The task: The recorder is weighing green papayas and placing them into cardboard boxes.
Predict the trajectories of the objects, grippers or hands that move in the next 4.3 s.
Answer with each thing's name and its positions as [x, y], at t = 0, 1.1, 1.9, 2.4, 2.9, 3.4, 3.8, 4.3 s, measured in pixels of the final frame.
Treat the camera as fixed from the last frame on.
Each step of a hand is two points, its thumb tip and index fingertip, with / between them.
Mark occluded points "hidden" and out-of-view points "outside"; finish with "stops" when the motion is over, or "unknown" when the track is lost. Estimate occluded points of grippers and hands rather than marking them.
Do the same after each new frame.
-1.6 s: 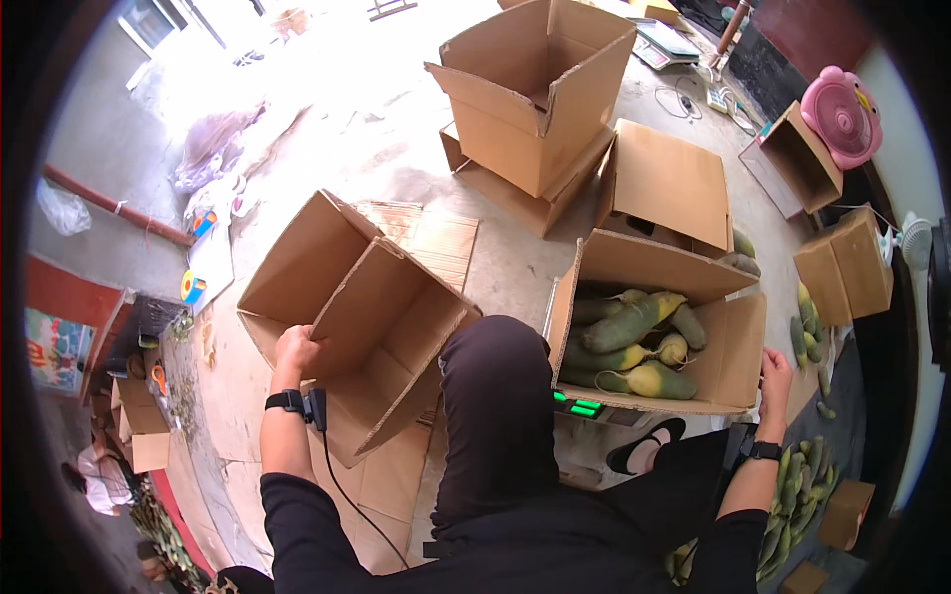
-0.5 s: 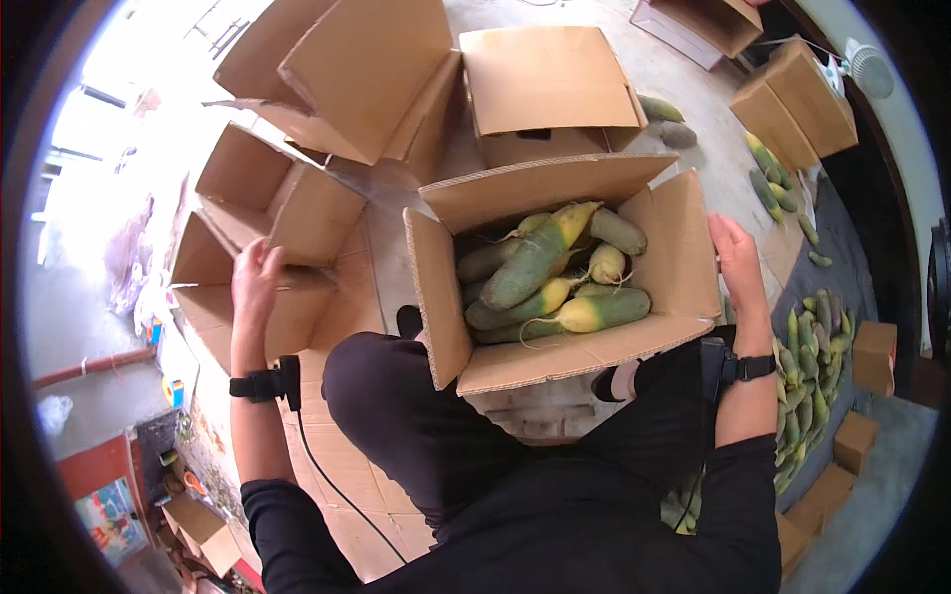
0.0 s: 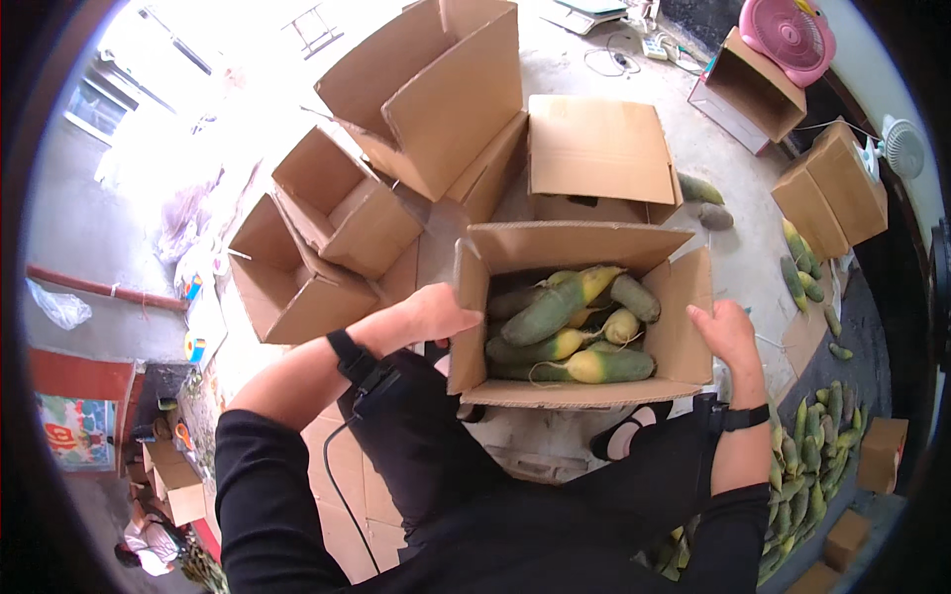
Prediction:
cardboard box of green papayas: [582, 316] [343, 290] [323, 487] [340, 490] [326, 496] [326, 496] hidden hidden
large open cardboard box: [423, 92] [423, 92] [423, 92] [423, 92] [423, 92] [423, 92] [441, 103] [526, 190]
left hand: [480, 317]/[447, 333] [250, 304]/[252, 312] [278, 501]/[272, 505] [277, 498]/[259, 492] [271, 329]/[252, 290] [392, 81]/[377, 48] [397, 102]/[391, 97] [396, 276]/[397, 267]
right hand: [692, 310]/[708, 324] [564, 206]/[562, 218] [373, 484]/[387, 487] [312, 397]/[330, 401] [590, 313]/[595, 323] [578, 376]/[585, 367] [569, 373]/[574, 365] [573, 379]/[570, 372]

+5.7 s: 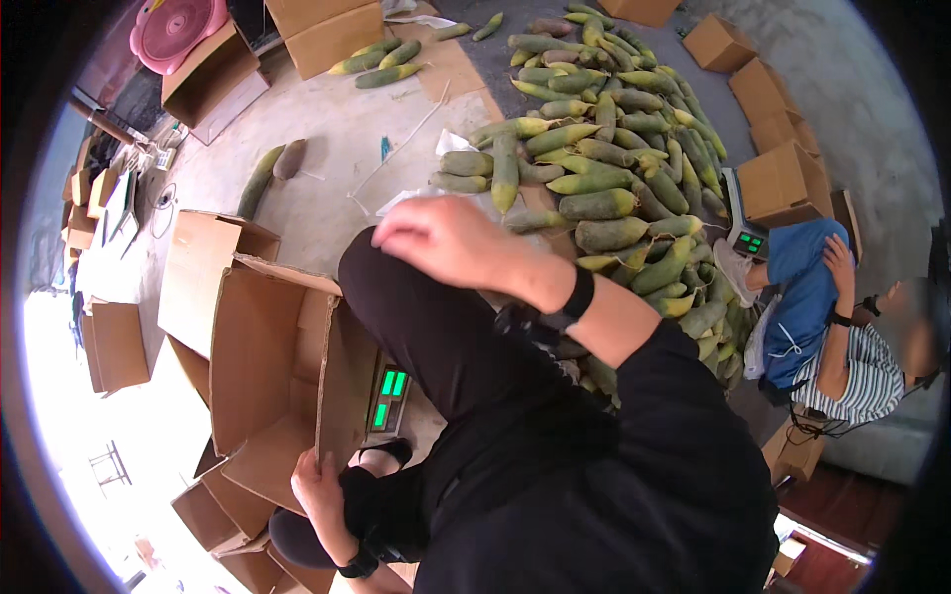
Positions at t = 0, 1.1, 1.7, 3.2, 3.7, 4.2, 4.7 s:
slender green papaya: hidden [575, 278] [537, 201] hidden hidden hidden [343, 369]
green papaya: hidden hidden hidden [619, 251] [619, 251] [619, 251] [579, 224]
right hand: [396, 244]/[393, 239] [618, 292]/[619, 281] [560, 180]/[571, 182] [264, 408]/[267, 407] [486, 205]/[485, 207] [625, 226]/[621, 213] [604, 235]/[598, 213]

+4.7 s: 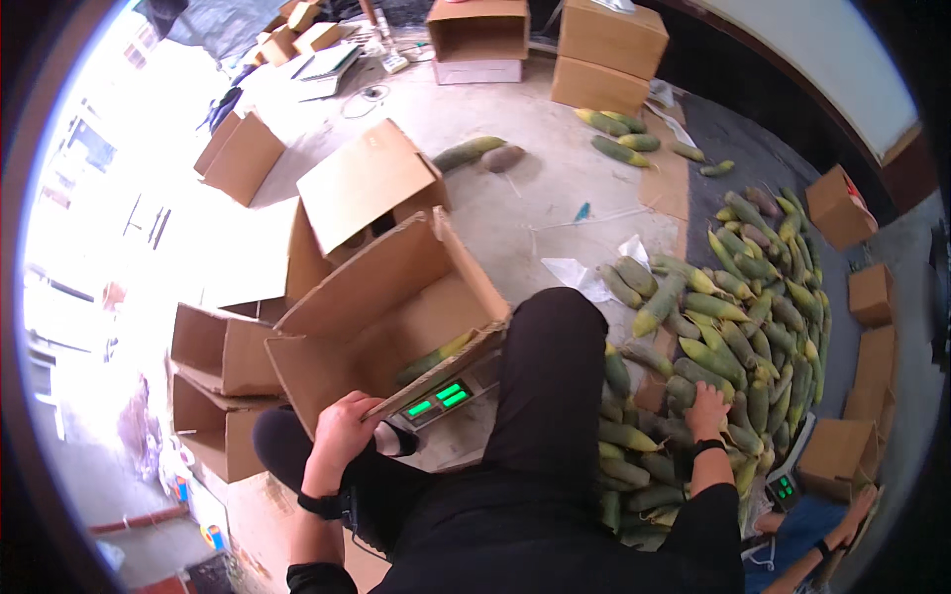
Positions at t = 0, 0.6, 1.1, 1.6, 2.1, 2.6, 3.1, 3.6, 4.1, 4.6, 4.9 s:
green papaya: [691, 395] [389, 301] [377, 364] hidden hidden hidden hidden [422, 368] stops
green papaya: hidden hidden hidden [701, 435] [701, 435] [684, 433] [676, 433] [692, 241] [401, 280] [373, 364] [410, 319]
left hand: [382, 413]/[383, 404] [383, 410]/[373, 375] [379, 394]/[366, 351] [372, 393]/[374, 368] [362, 375]/[368, 362] [364, 382]/[369, 367] [357, 381]/[361, 367] [345, 379]/[349, 359] [339, 365]/[323, 317] [348, 342]/[356, 347] [368, 305]/[375, 304]
right hand: [692, 409]/[701, 389] [516, 294]/[484, 245] [384, 376]/[368, 360] [401, 352]/[397, 333] [652, 354]/[653, 346] [694, 437]/[697, 428] [684, 438]/[688, 427] [688, 269]/[719, 237] [381, 296]/[403, 263] [445, 355]/[431, 338] [634, 319]/[633, 311]

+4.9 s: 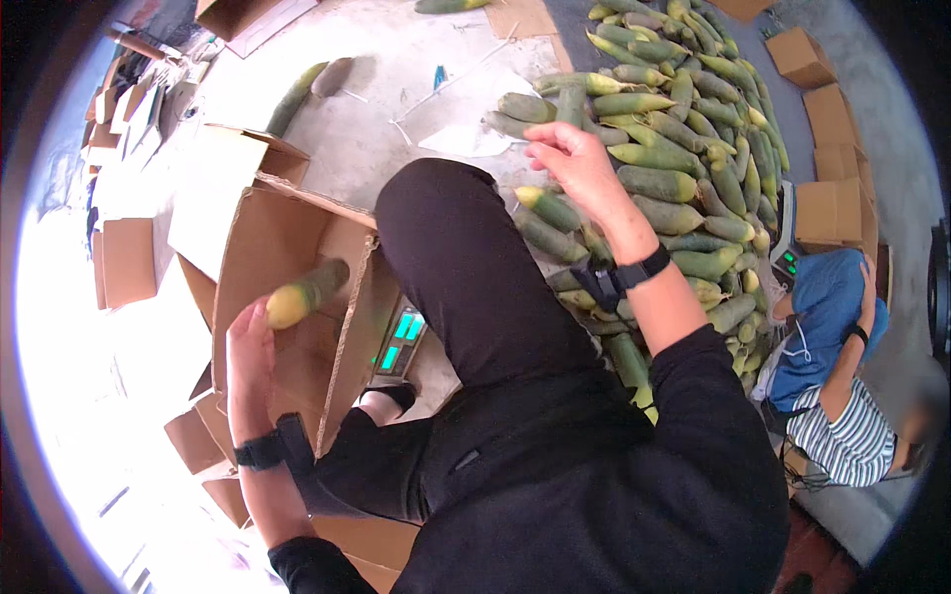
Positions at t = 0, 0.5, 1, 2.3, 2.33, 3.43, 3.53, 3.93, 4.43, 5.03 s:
green papaya: [308, 293] [325, 268] stops
green papaya: [569, 278] [586, 276] [590, 262] [301, 339] [301, 339] [321, 316] stops
large green papaya: [550, 238] [550, 238] hidden hidden hidden [544, 233] [548, 234] [548, 229] [556, 15] [284, 308]
left hand: [262, 309]/[272, 302] [293, 347]/[289, 323] [315, 374]/[307, 346] [316, 376]/[287, 343] [316, 374]/[287, 342] [308, 371]/[303, 353] [313, 372]/[307, 354] [309, 369]/[304, 351] [280, 361]/[268, 343] [294, 369]/[256, 335]
right hand: [532, 152]/[528, 143] [622, 273]/[622, 262] [613, 275]/[614, 250] [308, 293]/[289, 281] [320, 264]/[301, 250] [555, 263]/[558, 230] [563, 252]/[561, 231] [557, 257]/[566, 227] [502, 58]/[524, 24] [271, 358]/[276, 332]

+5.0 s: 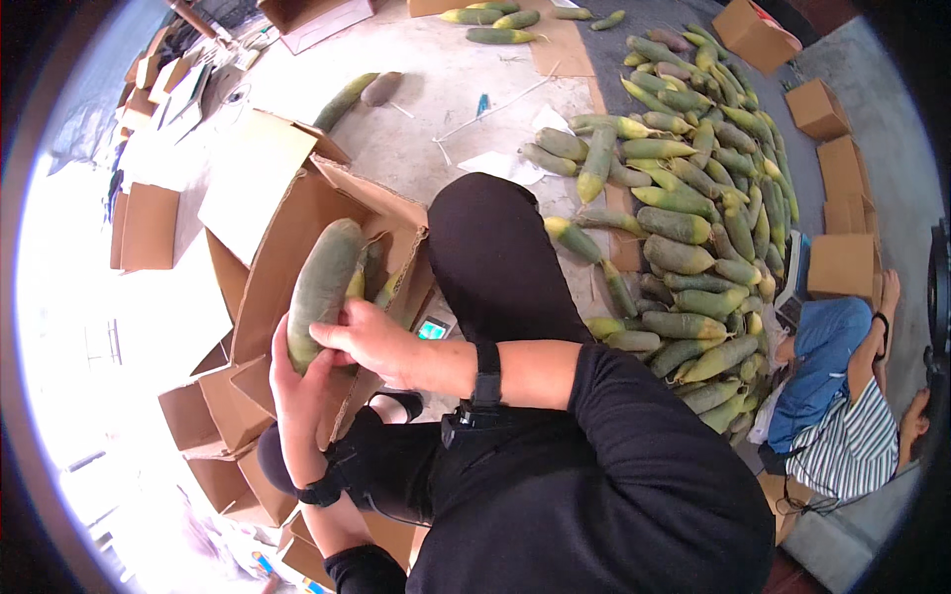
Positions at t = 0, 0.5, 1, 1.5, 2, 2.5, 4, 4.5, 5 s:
large green papaya: [324, 291] [366, 291] [383, 289] [399, 286] stops
yellow-tipped green papaya: [574, 239] [571, 239] [570, 239] [560, 248] [573, 209] [402, 112] [316, 323] stops
small green papaya: [612, 327] hidden hidden hidden hidden hidden [625, 332] [618, 253] [412, 124]
left hand: [324, 351]/[291, 312] [353, 340]/[337, 305] [337, 372]/[328, 341] [347, 377]/[339, 351] [326, 357]/[321, 335] [287, 333]/[274, 300] [341, 371]/[333, 345] [358, 366]/[350, 346] [360, 360]/[351, 341]
right hand: [309, 332]/[313, 311] [524, 178]/[510, 171] [588, 242]/[591, 237] [571, 268]/[579, 250] [572, 239]/[581, 219] [389, 184]/[388, 133] [631, 353]/[633, 328] [620, 277]/[620, 250] [381, 174]/[363, 110]

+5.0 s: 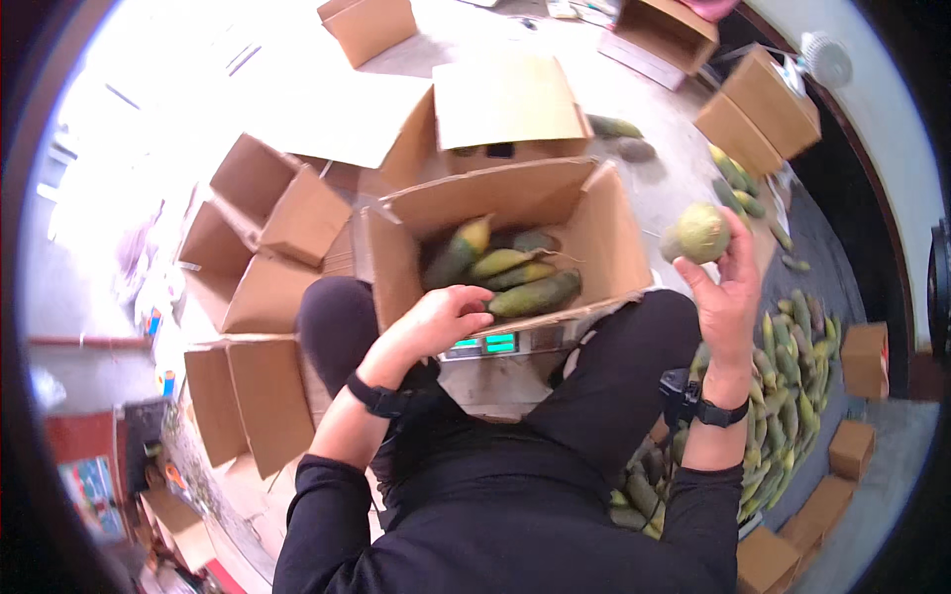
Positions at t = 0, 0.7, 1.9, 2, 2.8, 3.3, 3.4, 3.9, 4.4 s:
small empty cardboard box: [241, 278] [241, 278] [241, 278] [241, 278] [241, 278] [227, 263] [230, 264] [238, 278] [220, 352]
empty brown cardboard box: [250, 401] [250, 401] [241, 405] [241, 406] [196, 353] [197, 342] [197, 342] [196, 358] [285, 437]
large open cardboard box: [505, 249] [505, 249] [525, 238] [524, 238] [526, 241] [524, 251] [522, 251] [521, 257] [502, 256]
small green papaya: [695, 235] [546, 268] stops
left hand: [487, 319]/[489, 299] [501, 316]/[500, 295] [279, 446]/[271, 446] [278, 446]/[272, 448] [219, 336]/[222, 344] [222, 314]/[225, 322] [226, 309]/[225, 323] [234, 345]/[238, 350] [230, 449]/[234, 439]
right hand: [690, 259]/[719, 216] [608, 249]/[606, 234] [636, 230]/[645, 194] [636, 229]/[646, 193] [638, 237]/[649, 199] [633, 239]/[646, 200] [632, 240]/[646, 202] [624, 243]/[639, 206] [611, 246]/[634, 208]

